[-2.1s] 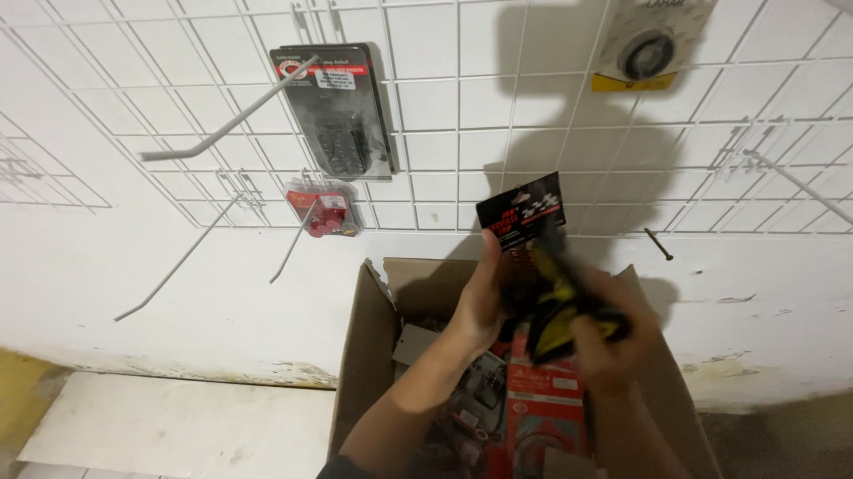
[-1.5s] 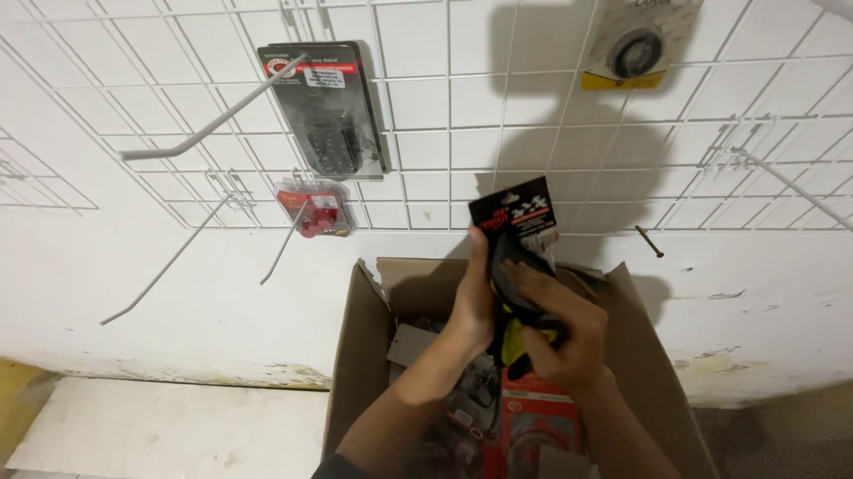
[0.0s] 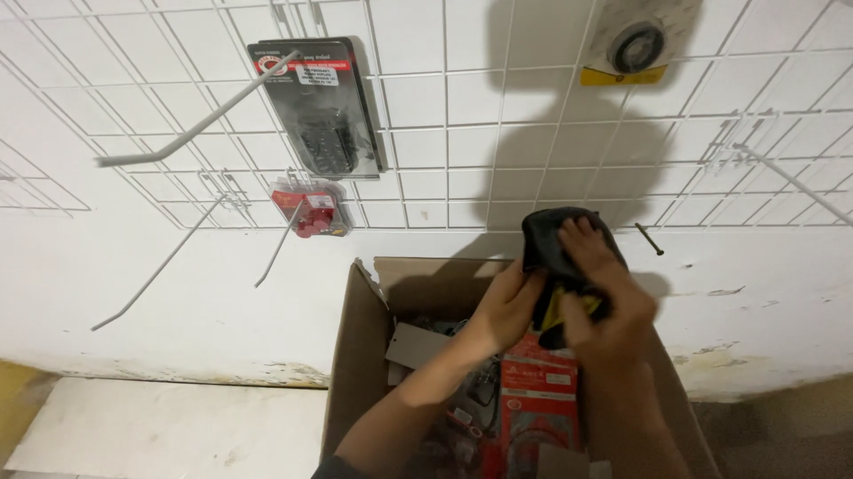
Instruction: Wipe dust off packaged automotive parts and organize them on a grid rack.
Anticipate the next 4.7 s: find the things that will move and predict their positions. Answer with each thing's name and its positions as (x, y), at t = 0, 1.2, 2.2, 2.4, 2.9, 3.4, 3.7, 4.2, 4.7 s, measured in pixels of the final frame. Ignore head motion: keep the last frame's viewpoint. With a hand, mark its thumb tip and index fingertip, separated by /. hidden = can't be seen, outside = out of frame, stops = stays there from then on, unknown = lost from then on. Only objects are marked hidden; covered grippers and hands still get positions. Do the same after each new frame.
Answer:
clear parts packet with black header card: (557, 270) (523, 245) (492, 256) (482, 246) (483, 246) (487, 247) (478, 244) stops
gray and yellow cleaning cloth: (566, 270) (581, 303) (516, 304) (504, 301) (508, 296) (499, 299) (494, 304) (504, 285) (575, 353)
left hand: (543, 279)/(558, 263) (513, 232)/(532, 228) (486, 256)/(513, 197) (443, 230)/(497, 216) (442, 233)/(503, 215) (435, 233)/(498, 216) (423, 232)/(483, 213) (420, 217)/(498, 182) (426, 215)/(490, 197)
right hand: (567, 286)/(560, 238) (594, 290)/(592, 249) (518, 339)/(510, 249) (513, 342)/(486, 265) (514, 345)/(495, 270) (514, 344)/(478, 270) (499, 353)/(463, 283) (511, 325)/(484, 258) (589, 340)/(558, 279)

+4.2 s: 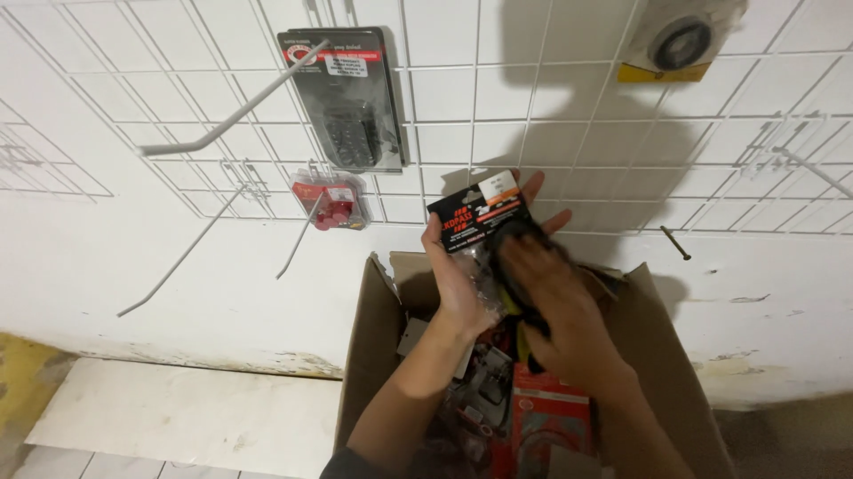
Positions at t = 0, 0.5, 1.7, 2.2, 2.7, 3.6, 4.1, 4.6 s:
clear parts packet with black header card: (488, 239) (492, 237) (523, 242) (519, 242) (483, 229) (483, 226) (489, 231) (499, 232)
gray and yellow cleaning cloth: (522, 282) (592, 354) (549, 273) (526, 274) (545, 259) (528, 300) (528, 276) (542, 270)
left hand: (439, 211)/(520, 178) (444, 209)/(509, 193) (467, 209)/(522, 211) (475, 217)/(538, 208) (425, 199)/(502, 170) (423, 193)/(497, 165) (426, 207)/(504, 175) (443, 210)/(520, 178)
right hand: (528, 323)/(503, 255) (608, 341)/(577, 278) (562, 271)/(536, 251) (527, 310)/(504, 285) (559, 285)/(539, 278) (543, 305)/(516, 318) (546, 315)/(530, 308) (552, 300)/(541, 299)

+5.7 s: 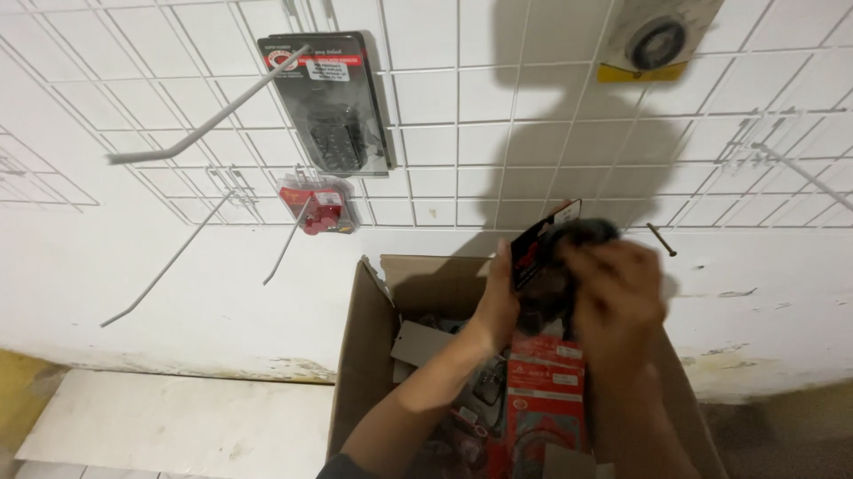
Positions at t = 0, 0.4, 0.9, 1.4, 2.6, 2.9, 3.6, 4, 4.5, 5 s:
clear parts packet with black header card: (546, 266) (554, 269) (548, 264) (547, 280) (560, 279) (552, 283) (550, 274) (548, 273) (547, 264) (547, 276)
gray and yellow cleaning cloth: (578, 255) (558, 269) (535, 274) (598, 245) (563, 270) (596, 247) (598, 251) (579, 254) (539, 275) (600, 253)
left hand: (488, 242)/(509, 240) (517, 246)/(569, 255) (504, 232)/(580, 244) (508, 204)/(529, 224) (527, 249)/(564, 238) (524, 217)/(533, 227) (496, 225)/(508, 236) (486, 228)/(512, 240) (496, 236)/(557, 242) (484, 229)/(520, 243)
right hand: (589, 267)/(569, 254) (568, 276)/(553, 273) (550, 284)/(527, 273) (601, 255)/(582, 237) (570, 273)/(553, 261) (592, 255)/(584, 247) (586, 259)/(573, 257) (578, 273)/(558, 266) (553, 284)/(533, 281) (594, 262)/(576, 260)

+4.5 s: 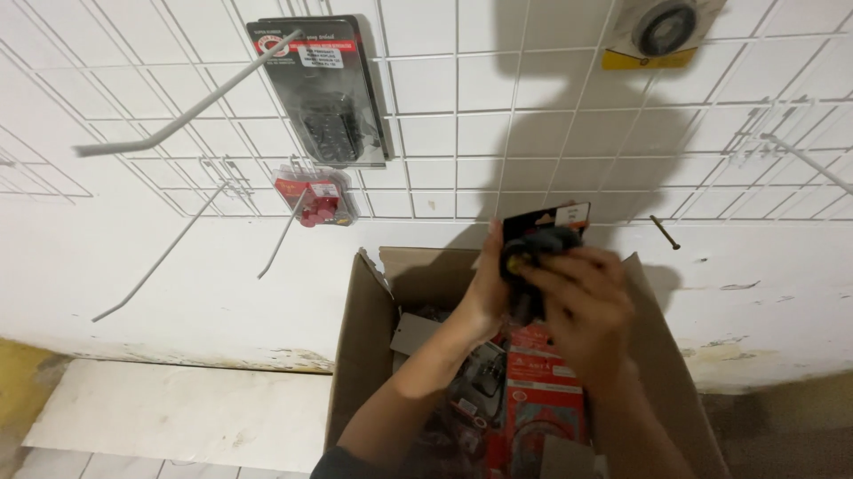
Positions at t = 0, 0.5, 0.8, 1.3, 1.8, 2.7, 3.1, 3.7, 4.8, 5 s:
clear parts packet with black header card: (544, 253) (545, 264) (533, 256) (540, 262) (532, 245) (483, 225) (491, 225) (523, 245) (551, 264) (544, 254)
gray and yellow cleaning cloth: (536, 263) (598, 240) (573, 242) (548, 265) (530, 275) (529, 275) (530, 272) (577, 251) (611, 292) (626, 268)
left hand: (492, 224)/(555, 230) (480, 218)/(518, 232) (478, 197)/(543, 217) (487, 210)/(569, 203) (522, 204)/(555, 218) (422, 199)/(494, 171) (439, 196)/(498, 180) (505, 216)/(568, 218) (556, 252)/(551, 256) (528, 238)/(549, 231)
right hand: (551, 273)/(530, 270) (592, 250)/(574, 248) (578, 261)/(558, 257) (564, 271)/(542, 278) (547, 282)/(523, 289) (540, 285)/(522, 298) (555, 303)/(530, 276) (573, 254)/(553, 245) (580, 261)/(600, 236) (643, 247)/(665, 220)

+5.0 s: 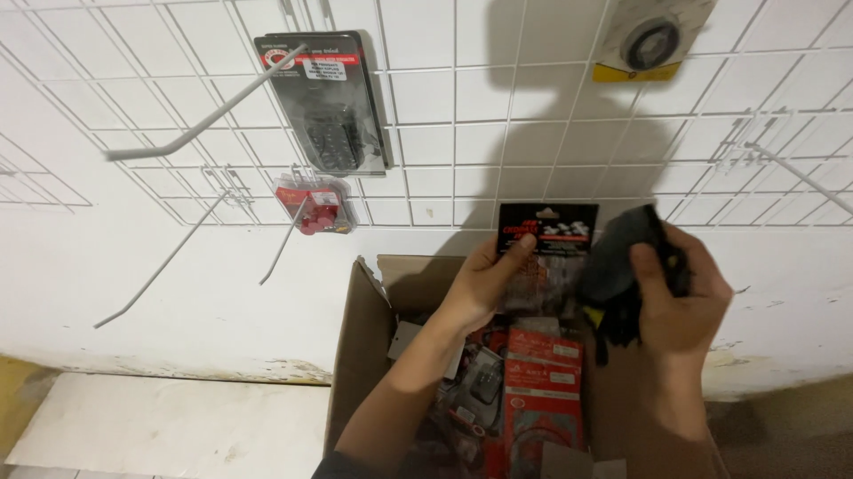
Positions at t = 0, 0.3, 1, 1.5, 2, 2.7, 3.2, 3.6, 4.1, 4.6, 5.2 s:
clear parts packet with black header card: (544, 259) (548, 250) (536, 245) (512, 227) (509, 226) (549, 248) (562, 268) (564, 272) (560, 272) (552, 266) (546, 255)
gray and yellow cleaning cloth: (624, 273) (557, 269) (536, 274) (549, 273) (539, 287) (621, 251) (602, 251) (580, 263) (598, 255) (611, 267) (583, 266)
left hand: (528, 244)/(548, 238) (540, 217)/(550, 219) (518, 208)/(509, 213) (464, 200)/(497, 200) (450, 184)/(513, 202) (522, 237)/(540, 216) (558, 261)/(559, 238) (554, 282)/(563, 264) (557, 272)/(563, 263) (537, 249)/(555, 230) (542, 246)/(542, 247)
right hand: (639, 253)/(660, 226) (565, 294)/(538, 273) (542, 294)/(519, 289) (561, 301)/(544, 291) (526, 353)/(510, 324) (610, 266)/(607, 237) (592, 256)/(587, 231) (569, 280)/(560, 255) (587, 262)/(579, 244) (623, 261)/(628, 237) (562, 263)/(595, 248)

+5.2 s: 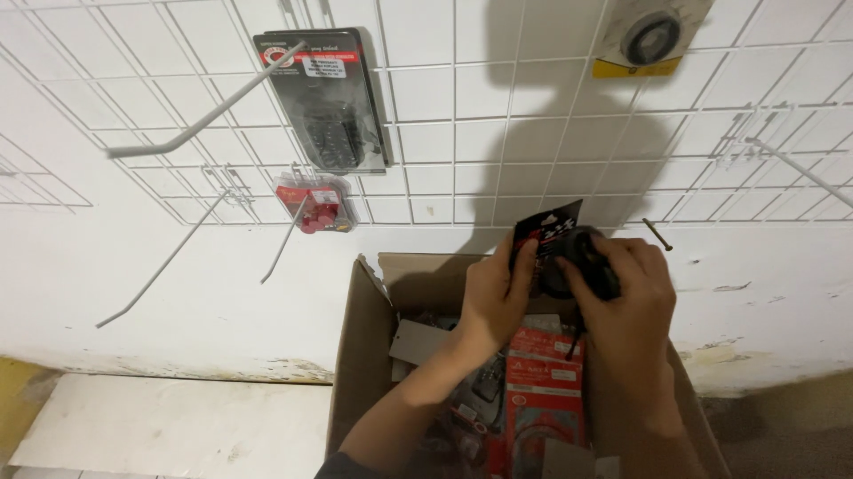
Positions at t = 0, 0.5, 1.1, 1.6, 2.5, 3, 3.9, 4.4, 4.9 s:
clear parts packet with black header card: (544, 253) (539, 250) (541, 245) (525, 256) (533, 262) (542, 256) (537, 265) (555, 262) (555, 261)
gray and yellow cleaning cloth: (581, 263) (585, 262) (549, 271) (571, 303) (584, 261) (526, 283) (581, 258) (547, 277) (548, 276)
left hand: (539, 244)/(539, 246) (523, 227)/(528, 227) (509, 236)/(544, 233) (507, 218)/(504, 209) (495, 244)/(514, 239) (486, 211)/(536, 227) (487, 201)/(532, 225) (508, 228)/(530, 230) (509, 242)/(526, 234)
right hand: (560, 261)/(593, 245) (575, 264)/(585, 237) (554, 283)/(540, 263) (525, 301)/(546, 260) (556, 256)/(595, 230) (530, 306)/(509, 265) (582, 279)/(575, 236) (549, 302)/(541, 257) (558, 303)/(551, 254)

